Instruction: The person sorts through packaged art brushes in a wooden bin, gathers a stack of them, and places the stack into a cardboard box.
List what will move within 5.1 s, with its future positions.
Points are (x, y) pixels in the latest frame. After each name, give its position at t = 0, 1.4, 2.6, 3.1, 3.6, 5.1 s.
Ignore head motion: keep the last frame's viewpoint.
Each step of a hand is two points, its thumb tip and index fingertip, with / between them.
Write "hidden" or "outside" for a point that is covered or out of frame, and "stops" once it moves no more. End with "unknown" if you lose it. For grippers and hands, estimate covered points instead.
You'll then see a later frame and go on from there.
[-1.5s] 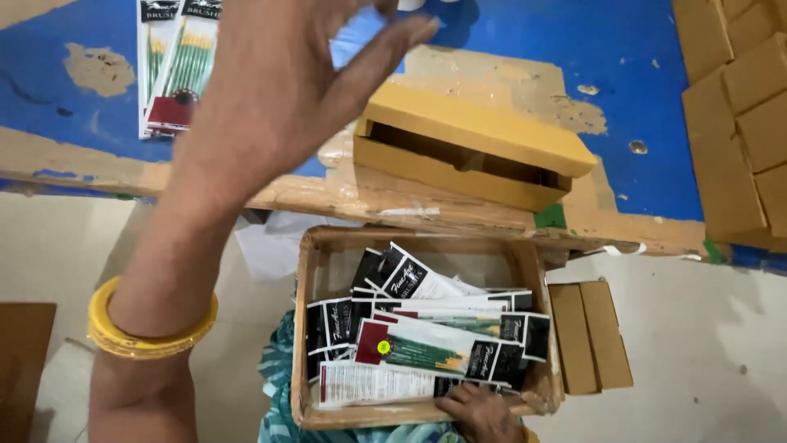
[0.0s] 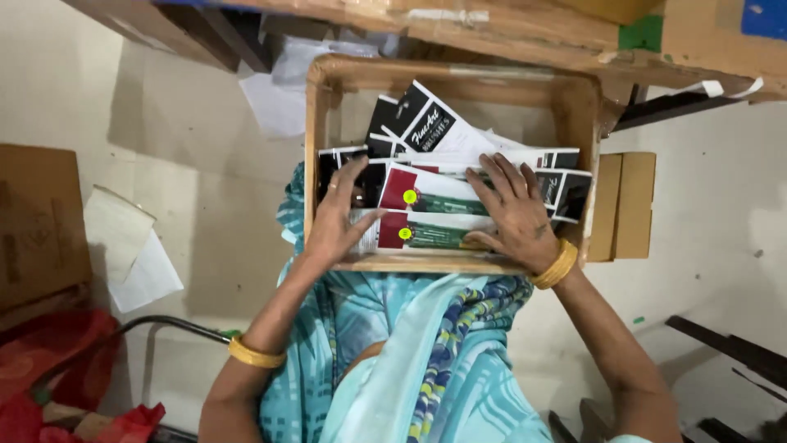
stack of packaged art brushes: (453, 207) (460, 182) (186, 142) (168, 151) (215, 139) (244, 127)
left hand: (381, 214)/(358, 156) (439, 215)/(441, 181) (281, 163)/(262, 107) (266, 184)/(237, 127) (305, 184)/(304, 147) (305, 169)/(311, 145)
right hand: (461, 235)/(472, 170) (482, 211)/(489, 187) (457, 223)/(458, 204) (451, 214)/(465, 149) (458, 204)/(461, 186) (488, 200)/(505, 153)

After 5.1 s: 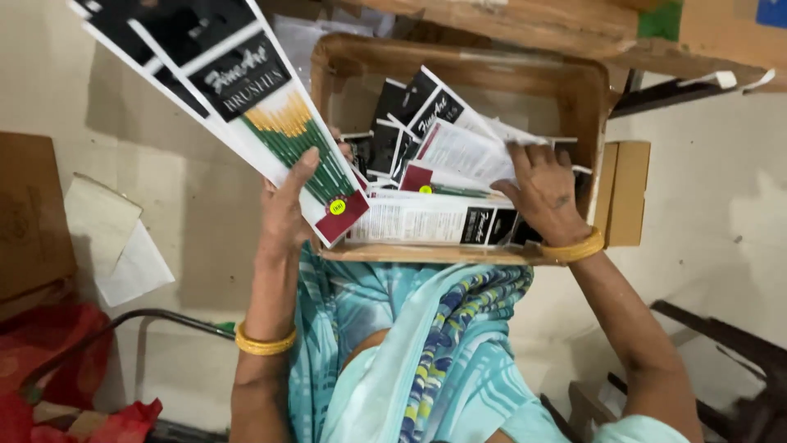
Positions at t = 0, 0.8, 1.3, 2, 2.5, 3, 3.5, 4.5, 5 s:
stack of packaged art brushes: (246, 111) (184, 145) (261, 129) (284, 37) outside outside outside outside outside
art brush packet: (437, 223) (435, 230) (482, 230) hidden hidden hidden hidden hidden hidden
left hand: (314, 156)/(320, 130) (280, 185)/(282, 133) (324, 188)/(313, 150) (356, 135)/(356, 100) outside outside outside outside unknown
right hand: (498, 190)/(517, 143) (448, 244)/(440, 204) (474, 245)/(486, 207) outside outside outside outside outside (494, 13)/outside

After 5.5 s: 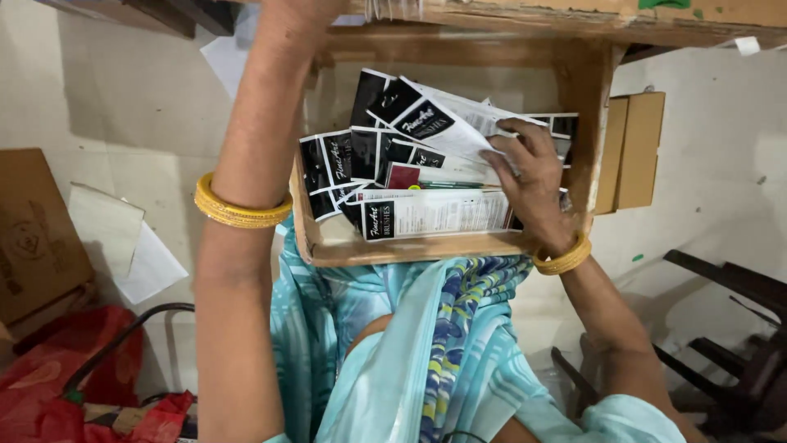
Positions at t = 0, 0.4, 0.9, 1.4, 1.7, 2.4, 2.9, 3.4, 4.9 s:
stack of packaged art brushes: (393, 10) outside outside outside outside outside outside outside outside
art brush packet: (453, 127) outside hidden hidden hidden hidden hidden hidden hidden
left hand: (455, 20)/outside outside outside outside outside outside outside outside outside
right hand: (483, 164)/(493, 144) outside outside outside outside (294, 22)/outside outside outside outside

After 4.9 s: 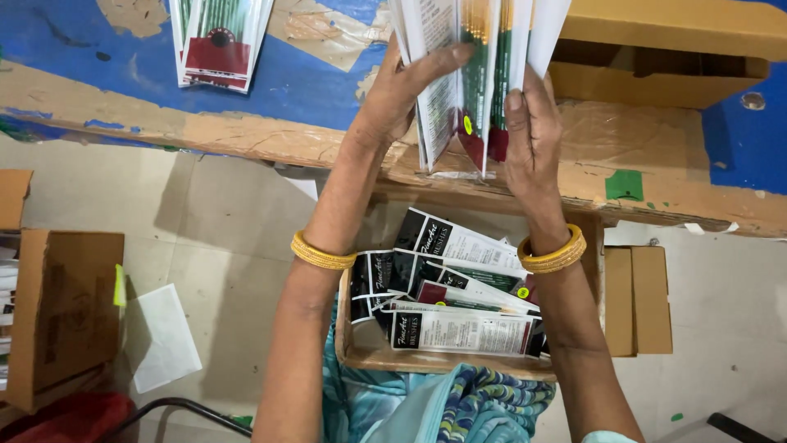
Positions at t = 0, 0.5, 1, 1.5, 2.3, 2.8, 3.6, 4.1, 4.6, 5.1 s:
yellow-brown cardboard box: (658, 55) (658, 55) (658, 55) (658, 55) (658, 55) (658, 55) (639, 60) (596, 132) (581, 102) (613, 104)
stack of packaged art brushes: (477, 68) (485, 44) (469, 56) (475, 74) (477, 39) (551, 41) (626, 215) (508, 66) (512, 112) (535, 111)
left hand: (458, 54)/(463, 19) (471, 58)/(462, 3) (396, 31)/(451, 5) (440, 48)/(462, 22) (369, 21)/(443, 3) (536, 66)/outside (524, 21)/outside (447, 63)/(440, 18) (415, 70)/(411, 49) (435, 103)/(428, 69)
right hand: (515, 95)/(510, 57) (463, 119)/(469, 74) (488, 107)/(484, 67) (498, 99)/(488, 60) (485, 102)/(490, 71) (509, 108)/(609, 42) (618, 272)/(620, 234) (601, 84)/(621, 21) (621, 96)/(579, 72) (568, 144)/(530, 116)

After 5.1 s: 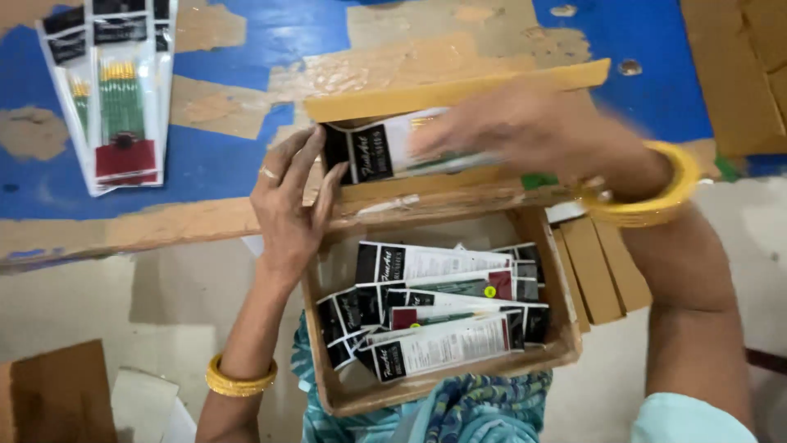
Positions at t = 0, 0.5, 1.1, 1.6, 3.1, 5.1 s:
yellow-brown cardboard box: (455, 133) (425, 143) (444, 150) (445, 166) hidden hidden
left hand: (334, 154)/(318, 127) (325, 171)/(301, 165) (331, 197)/(330, 184) (318, 197)/(310, 196) (408, 151)/(409, 131) (273, 152)/(261, 129)
right hand: (449, 166)/(409, 150) (476, 161)/(444, 104) (476, 163)/(445, 115) (474, 202)/(450, 119) (569, 275)/(593, 257) unknown

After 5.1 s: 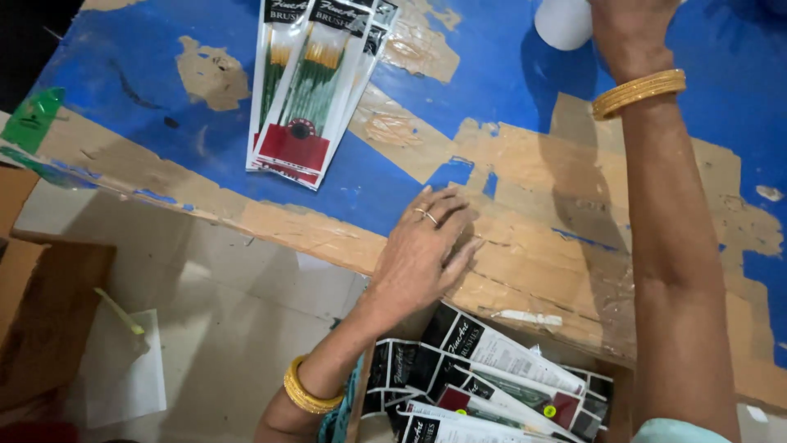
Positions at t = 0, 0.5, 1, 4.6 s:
left hand: (477, 245)/(474, 215) (484, 246)/(483, 213) (515, 307)/(515, 289) (518, 2)/outside

